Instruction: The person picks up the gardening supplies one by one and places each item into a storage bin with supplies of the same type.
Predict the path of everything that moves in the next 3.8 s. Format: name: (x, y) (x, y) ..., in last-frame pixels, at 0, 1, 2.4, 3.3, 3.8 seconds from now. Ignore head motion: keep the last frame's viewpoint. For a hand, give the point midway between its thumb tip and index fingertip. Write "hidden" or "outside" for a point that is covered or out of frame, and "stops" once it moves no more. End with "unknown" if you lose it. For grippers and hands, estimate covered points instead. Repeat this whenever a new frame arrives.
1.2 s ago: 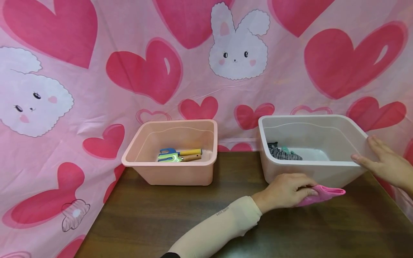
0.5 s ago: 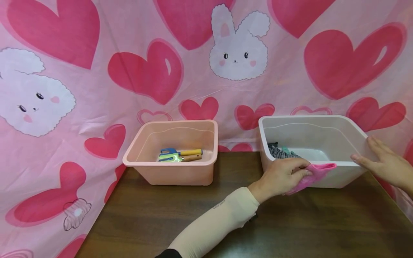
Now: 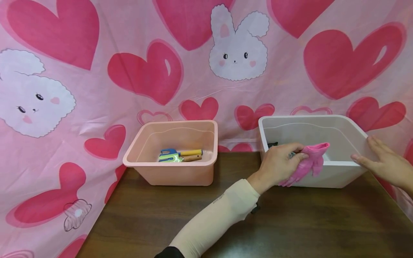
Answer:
pink gardening glove: (306, 163) (299, 146) (291, 130) (278, 150) (298, 158)
left hand: (310, 154) (300, 131) (300, 114) (299, 124) (315, 147)

